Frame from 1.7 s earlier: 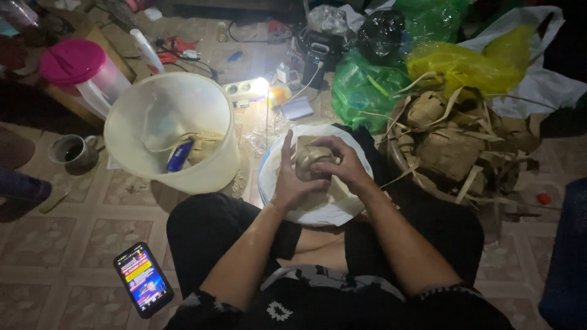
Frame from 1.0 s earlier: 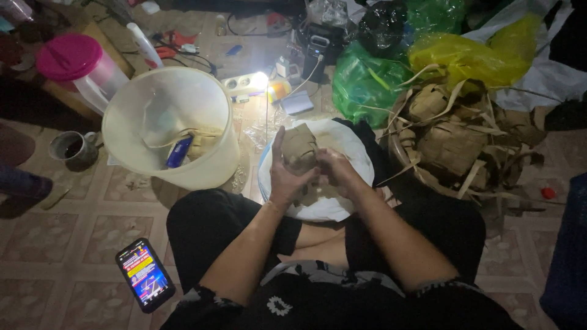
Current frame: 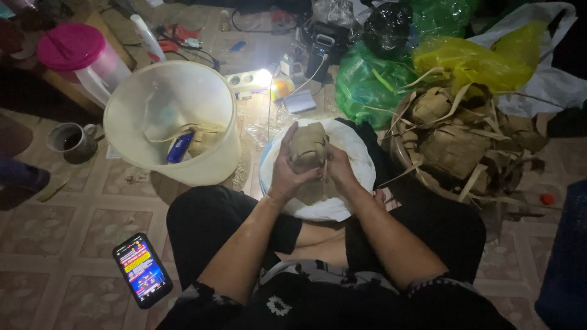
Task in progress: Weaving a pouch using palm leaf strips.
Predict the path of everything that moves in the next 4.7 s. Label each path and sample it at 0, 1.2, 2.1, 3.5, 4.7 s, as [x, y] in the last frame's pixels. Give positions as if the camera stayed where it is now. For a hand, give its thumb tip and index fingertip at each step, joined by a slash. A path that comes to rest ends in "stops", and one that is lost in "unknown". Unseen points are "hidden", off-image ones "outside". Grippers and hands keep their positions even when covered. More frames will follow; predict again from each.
woven palm leaf pouch: [308, 148] [315, 149] [318, 154] [326, 156] [327, 156]
left hand: [329, 173]/[294, 122] [324, 174]/[309, 130] [333, 181]/[312, 135] [323, 164]/[305, 151] [327, 169]/[302, 153]
right hand: [314, 163]/[318, 144] [326, 152]/[327, 134] [328, 135]/[322, 132] [338, 130]/[328, 138] [340, 126]/[326, 136]

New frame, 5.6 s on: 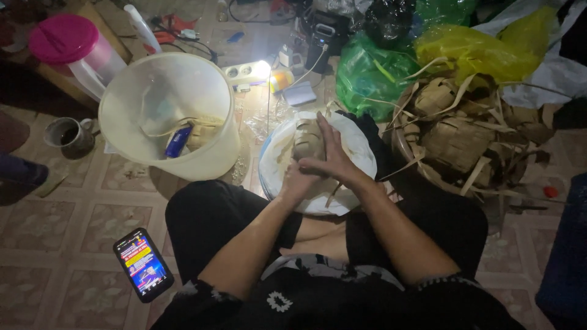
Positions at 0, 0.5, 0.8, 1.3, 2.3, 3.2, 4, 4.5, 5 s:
woven palm leaf pouch: [308, 144] [302, 147] [298, 144] [323, 159] [325, 165] [322, 170] [326, 172] [322, 163] [323, 160]
left hand: [320, 170]/[309, 157] [314, 159]/[277, 133] [300, 141]/[272, 137] [307, 153]/[286, 156] [334, 176]/[326, 146] unknown
right hand: [296, 163]/[318, 115] [304, 152]/[314, 123] [310, 151]/[320, 129] [340, 149]/[336, 131] [348, 138]/[336, 129] [333, 165]/[328, 139] [339, 165]/[324, 142] [323, 165]/[321, 144] [318, 168]/[318, 143]

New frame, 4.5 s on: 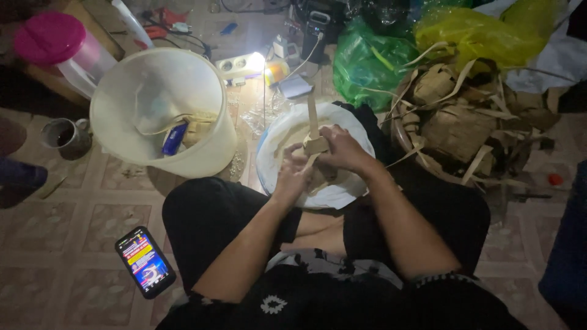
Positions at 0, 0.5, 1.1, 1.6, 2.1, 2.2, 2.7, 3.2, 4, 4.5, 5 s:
woven palm leaf pouch: [318, 154] [318, 151] [318, 150] [310, 157] [303, 156] [304, 155] [305, 156] [303, 155] [306, 158] stops
left hand: [312, 170]/[301, 145] [316, 163]/[315, 155] [329, 195]/[330, 184] [298, 166]/[295, 164] [309, 159]/[302, 140] [307, 156]/[302, 142] [305, 156]/[301, 146] [300, 147]/[301, 154] [310, 167]/[304, 161] [313, 176]/[308, 173] [308, 177]/[297, 135]
right hand: [319, 156]/[317, 135] [314, 159]/[313, 134] [323, 119]/[322, 117] [334, 106]/[325, 123] [328, 118]/[325, 118] [322, 123]/[325, 115] [313, 161]/[306, 140] [308, 160]/[297, 136] [315, 156]/[303, 134] [318, 138]/[313, 130] [312, 140]/[308, 134]

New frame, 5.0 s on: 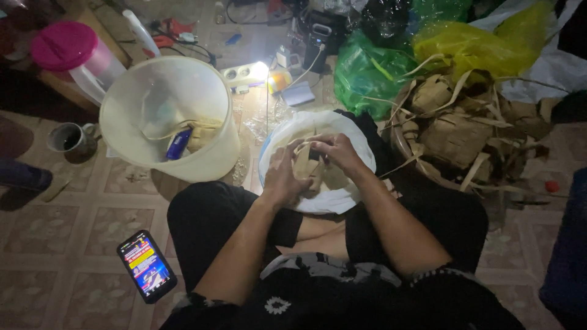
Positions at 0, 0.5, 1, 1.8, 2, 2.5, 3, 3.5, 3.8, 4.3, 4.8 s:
woven palm leaf pouch: [309, 165] [311, 157] [286, 135] [262, 126] [265, 125] [289, 144] [309, 166] [310, 164] [310, 162] [310, 169] [306, 174]
white plastic bag of rice: [318, 163] [318, 163] [320, 158] [333, 153] [335, 153] [319, 163] stops
left hand: [311, 181]/[300, 140] [327, 174]/[303, 124] [295, 149]/[272, 110] [270, 142]/[232, 110] [272, 143]/[235, 108] [299, 159]/[268, 124] [318, 178]/[298, 147] [331, 175]/[299, 148] [323, 175]/[302, 137] [326, 188]/[313, 144] [309, 158]/[309, 143]
right hand: [315, 145]/[310, 139] [313, 136]/[309, 129] [281, 190]/[295, 184] [330, 160]/[332, 155] [332, 157]/[341, 147] [290, 184]/[295, 189] [327, 155]/[320, 147] [314, 150]/[311, 144] [313, 154]/[307, 144] [316, 161]/[316, 157] [317, 169]/[316, 163]

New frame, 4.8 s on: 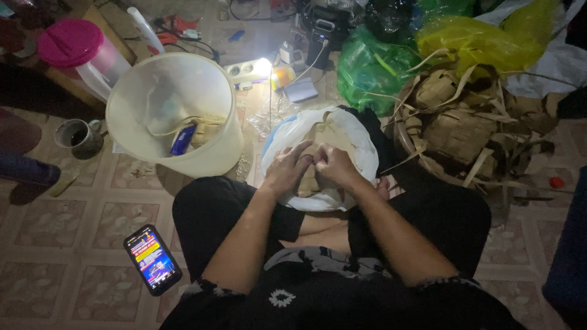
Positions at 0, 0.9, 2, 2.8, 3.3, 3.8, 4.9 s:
woven palm leaf pouch: [309, 172] [311, 166] [310, 164] [307, 160] [312, 164] stops
left hand: [311, 156]/[311, 141] [318, 176]/[311, 138] [320, 175]/[313, 138] [323, 177]/[315, 138] stops
right hand: [319, 167]/[318, 161] [318, 164]/[318, 163] [355, 115]/[348, 122] [325, 141]/[328, 138] [324, 146]/[334, 150] [356, 109]/[343, 122] [356, 111]/[346, 116]

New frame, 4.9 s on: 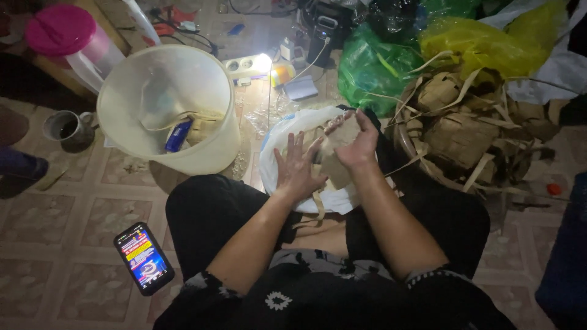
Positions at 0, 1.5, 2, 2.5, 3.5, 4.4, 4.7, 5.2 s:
right hand: [360, 110]/[349, 115] [340, 112]/[327, 119] [328, 139]/[331, 139] [351, 110]/[342, 120] [347, 118]/[343, 124] [320, 139]/[325, 145] [342, 123]/[341, 114] [319, 151]/[324, 151]

